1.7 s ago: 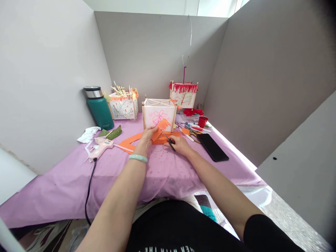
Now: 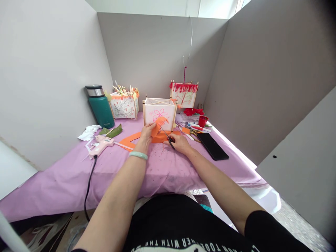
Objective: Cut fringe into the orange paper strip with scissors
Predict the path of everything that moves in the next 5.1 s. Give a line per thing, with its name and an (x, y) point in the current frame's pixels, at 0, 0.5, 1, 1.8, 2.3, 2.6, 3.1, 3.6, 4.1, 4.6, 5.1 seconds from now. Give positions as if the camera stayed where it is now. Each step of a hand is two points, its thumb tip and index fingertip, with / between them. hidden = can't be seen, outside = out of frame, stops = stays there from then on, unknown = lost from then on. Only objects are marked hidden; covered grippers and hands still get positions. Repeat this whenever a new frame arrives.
right hand: (164, 142)/(168, 141) (165, 142)/(168, 139) (165, 142)/(167, 139) (163, 138)/(161, 137) (162, 143)/(165, 138) stops

